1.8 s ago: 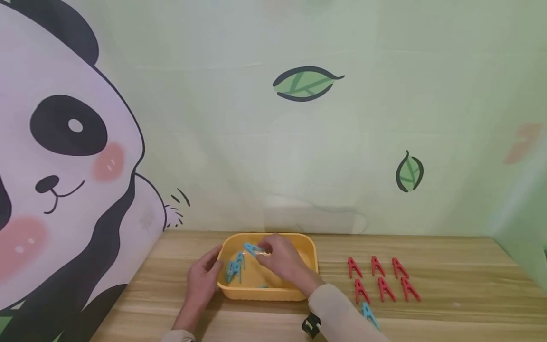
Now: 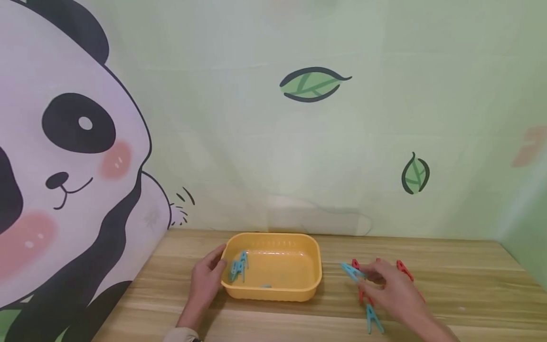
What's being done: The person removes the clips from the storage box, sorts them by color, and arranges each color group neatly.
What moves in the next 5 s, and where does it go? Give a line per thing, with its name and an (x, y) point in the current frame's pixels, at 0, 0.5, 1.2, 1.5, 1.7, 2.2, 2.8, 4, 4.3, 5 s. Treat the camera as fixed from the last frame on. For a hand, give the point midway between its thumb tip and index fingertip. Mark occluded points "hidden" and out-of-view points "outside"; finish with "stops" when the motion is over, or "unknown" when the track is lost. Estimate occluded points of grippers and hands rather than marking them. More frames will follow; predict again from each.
blue plastic clip: (353, 273) (377, 285) (396, 313) (400, 319) stops
right hand: (347, 270) (369, 281) (386, 307) (389, 313) (389, 315) (382, 311) (382, 308) (279, 262) (261, 260) (242, 263)

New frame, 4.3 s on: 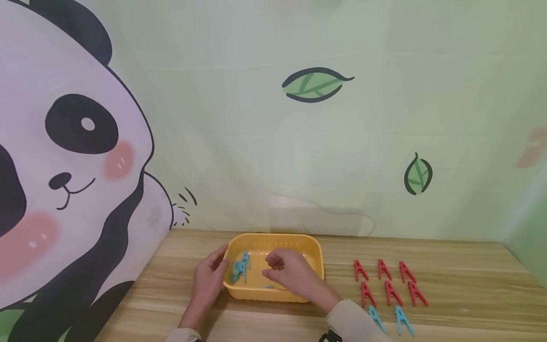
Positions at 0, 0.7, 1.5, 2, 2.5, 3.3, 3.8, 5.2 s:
blue plastic clip: (242, 270) (242, 270) (244, 270) (246, 271) (251, 268) (300, 261) (355, 271) (429, 320)
right hand: (263, 261) (244, 264) (248, 263) (247, 266) (252, 264) (298, 259) (346, 268) (413, 315)

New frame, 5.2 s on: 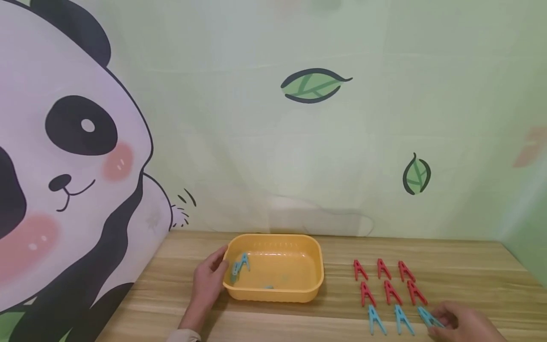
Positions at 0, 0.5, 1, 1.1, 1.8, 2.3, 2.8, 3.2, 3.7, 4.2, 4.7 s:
right hand: (412, 313) (412, 312) (412, 311) (411, 308) (347, 269) (298, 263) (268, 262) (254, 265) (242, 263) (235, 264) (242, 266)

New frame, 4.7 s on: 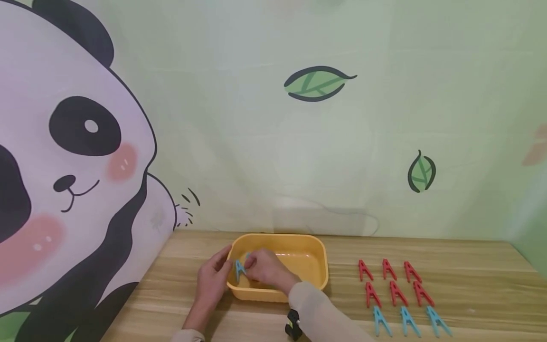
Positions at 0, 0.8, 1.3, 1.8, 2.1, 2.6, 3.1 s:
blue plastic clip: (240, 271) (243, 273) (245, 275) (255, 271) (268, 268) (297, 264) (321, 266)
right hand: (246, 264) (246, 265) (247, 271) (257, 267) (268, 263) (294, 263) (315, 265)

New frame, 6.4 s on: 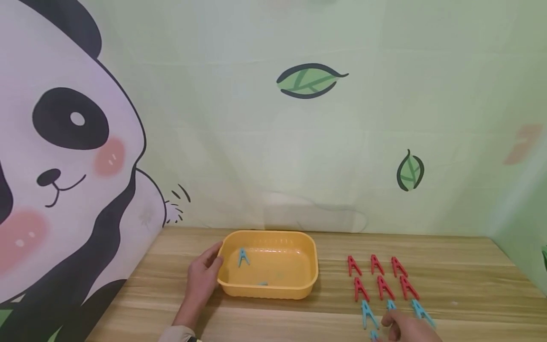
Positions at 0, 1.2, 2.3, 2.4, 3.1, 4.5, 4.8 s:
right hand: (366, 322) (294, 262) (250, 252) (248, 251) (243, 251) (246, 254) (251, 250)

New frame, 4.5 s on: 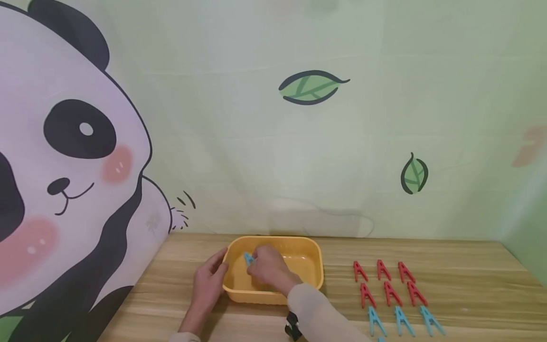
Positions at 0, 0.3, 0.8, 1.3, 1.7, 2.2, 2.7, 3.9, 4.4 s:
blue plastic clip: (249, 259) (254, 256) (265, 255) (283, 257) (307, 264) (333, 272) (363, 282) hidden hidden
right hand: (250, 259) (255, 256) (266, 255) (282, 258) (304, 265) (327, 270) (353, 279) unknown

